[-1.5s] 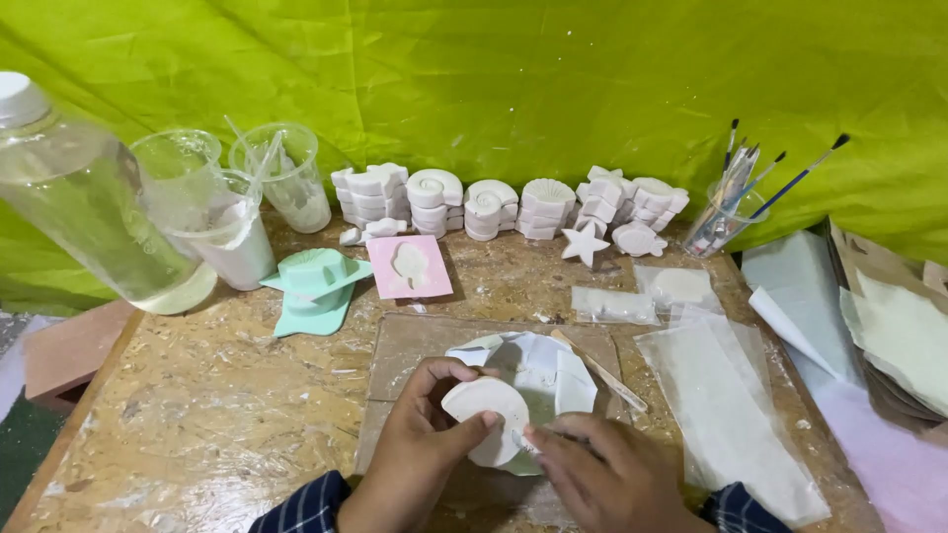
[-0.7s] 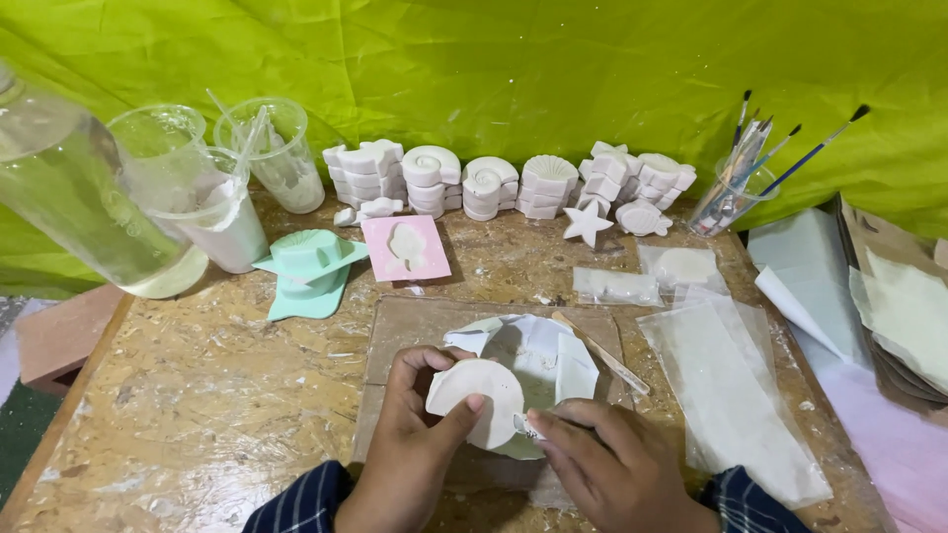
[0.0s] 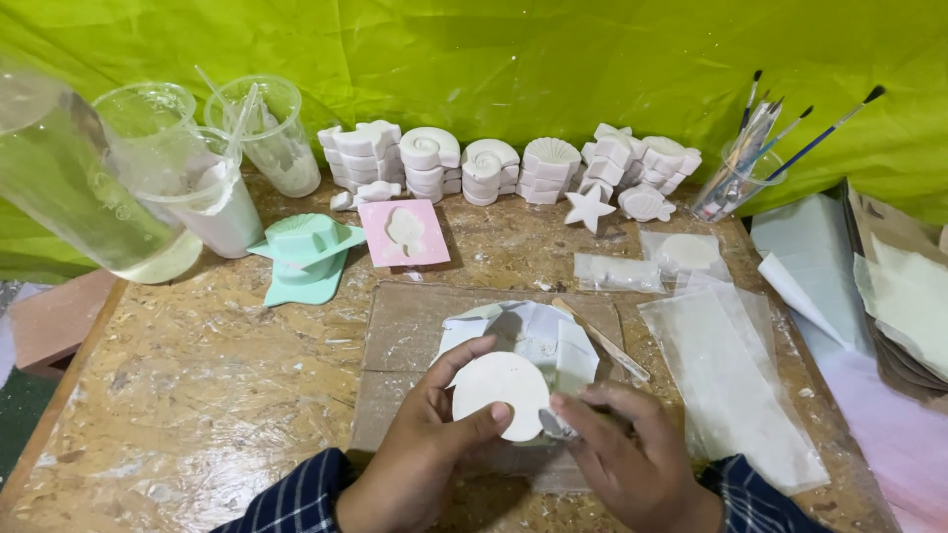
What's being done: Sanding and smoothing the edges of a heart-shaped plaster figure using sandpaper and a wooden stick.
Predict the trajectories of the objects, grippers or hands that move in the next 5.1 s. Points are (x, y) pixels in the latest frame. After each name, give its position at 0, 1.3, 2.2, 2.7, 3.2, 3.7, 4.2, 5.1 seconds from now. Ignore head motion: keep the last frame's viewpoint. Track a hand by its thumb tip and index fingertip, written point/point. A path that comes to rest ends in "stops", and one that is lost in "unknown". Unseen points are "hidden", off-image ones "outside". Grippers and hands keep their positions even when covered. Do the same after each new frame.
white plaster shell figure: (501, 394) (489, 383) (491, 373) (491, 375) (495, 382) stops
small folded sandpaper piece: (554, 423) (508, 426) (513, 423) (509, 428) (541, 385) (529, 406) (515, 427) (517, 439)
left hand: (510, 409)/(495, 340) (488, 386)/(491, 356) (484, 382)/(481, 323) (486, 386)/(483, 325) (488, 387)/(487, 330) (493, 392)/(493, 333) (495, 393)/(495, 335) (494, 419)/(495, 335)
right hand: (570, 425)/(569, 395) (529, 445)/(517, 416) (532, 437)/(528, 406) (530, 444)/(521, 415) (554, 401)/(554, 372) (543, 425)/(545, 391) (531, 446)/(529, 413) (528, 457)/(524, 424)

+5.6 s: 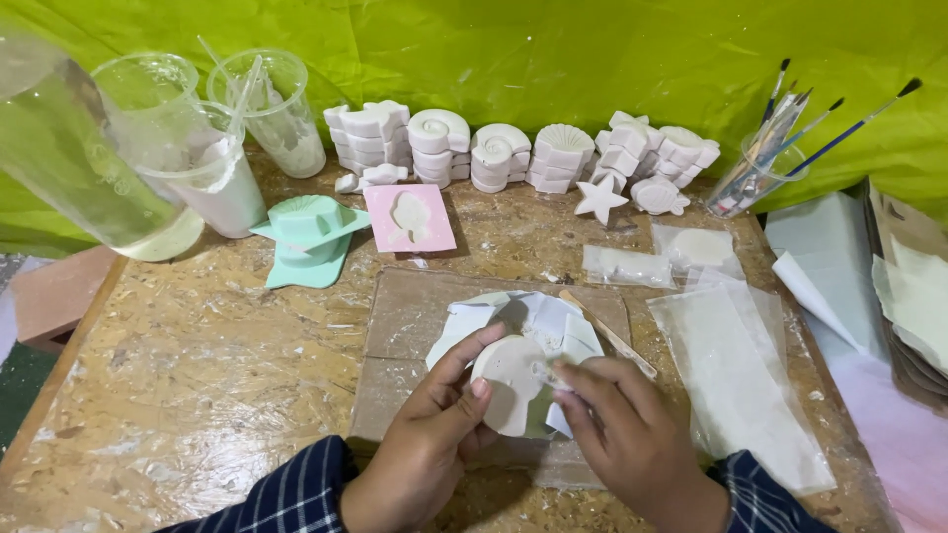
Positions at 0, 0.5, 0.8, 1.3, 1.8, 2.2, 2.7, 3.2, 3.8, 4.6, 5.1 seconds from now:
small folded sandpaper piece: (550, 375) (542, 393) (546, 383) (518, 425) (530, 404) (532, 402) (518, 424) (535, 389) (523, 410) (539, 385) (546, 371)
right hand: (560, 398)/(562, 363) (550, 412)/(555, 379) (559, 409)/(561, 375) (539, 444)/(529, 413) (545, 427)/(546, 393) (542, 418)/(548, 389) (536, 441)/(530, 411) (547, 407)/(551, 378) (543, 430)/(540, 397) (552, 405)/(554, 371) (556, 393)/(563, 357)

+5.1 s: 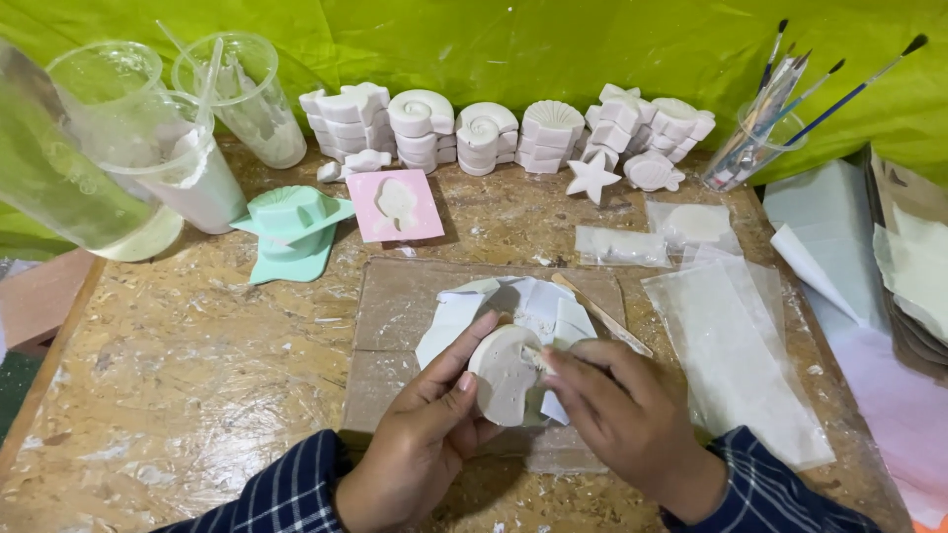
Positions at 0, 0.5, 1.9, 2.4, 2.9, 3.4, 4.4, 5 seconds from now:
white plaster shell figure: (504, 375) (506, 371) (515, 377) (515, 387) (520, 390) (518, 389) (524, 383) (520, 394)
small folded sandpaper piece: (536, 360) (512, 402) (510, 414) (536, 368) (545, 355) (537, 366) (514, 399) (533, 366)
left hand: (477, 376)/(493, 315) (479, 376)/(496, 318) (487, 385)/(507, 322) (492, 387)/(510, 325) (497, 391)/(516, 332) (498, 394)/(515, 330) stops
right hand: (548, 381)/(553, 346) (534, 419)/(529, 387) (525, 430)/(522, 400) (546, 394)/(550, 356) (553, 376)/(559, 347) (545, 387)/(551, 354) (525, 423)/(532, 383) (540, 388)/(546, 358)

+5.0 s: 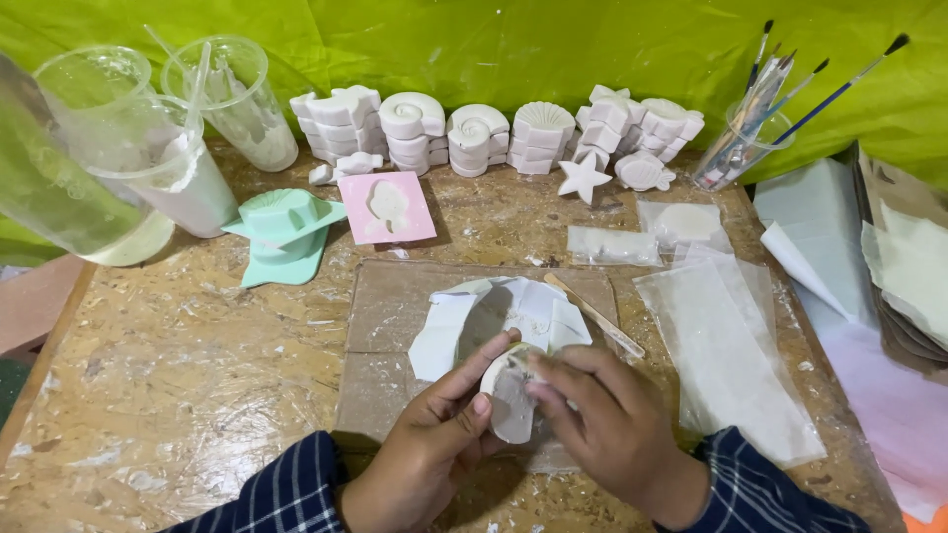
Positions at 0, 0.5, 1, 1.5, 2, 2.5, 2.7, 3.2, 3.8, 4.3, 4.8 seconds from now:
white plaster shell figure: (511, 394) (513, 393) (514, 382) (515, 380) (508, 385) (506, 378) (508, 375) (521, 386) (527, 402) (526, 386) (509, 374)
small folded sandpaper piece: (524, 366) (517, 381) (509, 394) (503, 403) (530, 365) (544, 348) (511, 397) (513, 410) (524, 399) (517, 398) (512, 361)
left hand: (493, 398)/(510, 334) (492, 398)/(509, 335) (486, 393)/(504, 331) (492, 406)/(505, 332) (486, 399)/(497, 326) (481, 395)/(490, 322) (480, 394)/(496, 321) (491, 401)/(513, 331) (505, 426)/(529, 348) (501, 420)/(521, 334) (487, 396)/(496, 309)
right hand: (532, 388)/(537, 358) (526, 404)/(531, 368) (522, 417)/(522, 381) (520, 424)/(520, 388) (539, 388)/(542, 357) (555, 365)/(559, 333) (525, 421)/(530, 385) (534, 421)/(529, 396) (547, 407)/(543, 390) (537, 417)/(535, 389) (529, 381)/(520, 354)

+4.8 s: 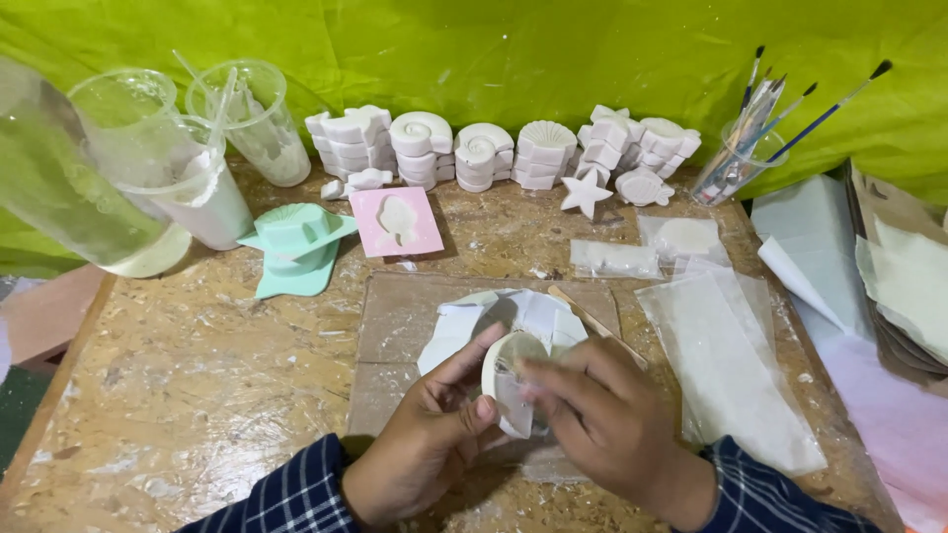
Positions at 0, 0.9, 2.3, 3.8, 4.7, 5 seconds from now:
white plaster shell figure: (514, 383) (509, 379) (505, 372) (499, 369) (502, 374) (490, 354)
small folded sandpaper piece: (517, 372) (503, 383) (503, 399) (513, 383) (530, 339) (526, 326)
left hand: (494, 404)/(501, 321) (483, 412)/(502, 319) (475, 392)/(501, 314) (470, 390)/(493, 310) (477, 403)/(492, 313) (464, 384)/(473, 297)
right hand: (533, 391)/(525, 364) (526, 394)/(515, 369) (530, 392)/(517, 383) (541, 379)/(525, 369) (557, 345)/(546, 332) (555, 336)/(544, 324)

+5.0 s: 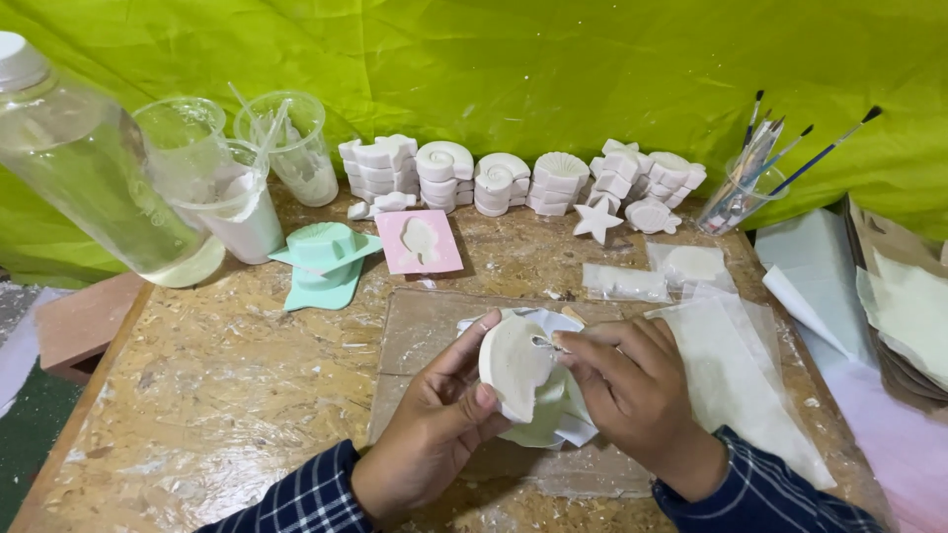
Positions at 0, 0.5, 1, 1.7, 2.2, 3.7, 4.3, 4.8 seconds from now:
white plaster shell figure: (514, 366) (513, 366) (506, 358) (511, 368) (518, 383) (526, 396) (513, 373) (511, 365)
small folded sandpaper piece: (547, 342) (545, 351) (537, 375) (549, 363) (558, 352) (561, 359) (555, 358) (546, 348)
left hand: (493, 391)/(497, 313) (491, 389)/(493, 311) (482, 382)/(485, 307) (480, 378)/(496, 314) (491, 383)/(517, 327) (498, 397)/(529, 339) (483, 383)/(508, 317) (491, 390)/(500, 320)
right hand: (573, 352)/(564, 340) (563, 363)/(558, 345) (560, 386)/(555, 365) (572, 370)/(561, 353) (601, 350)/(568, 338) (610, 336)/(566, 348) (593, 348)/(565, 351) (572, 359)/(559, 350)

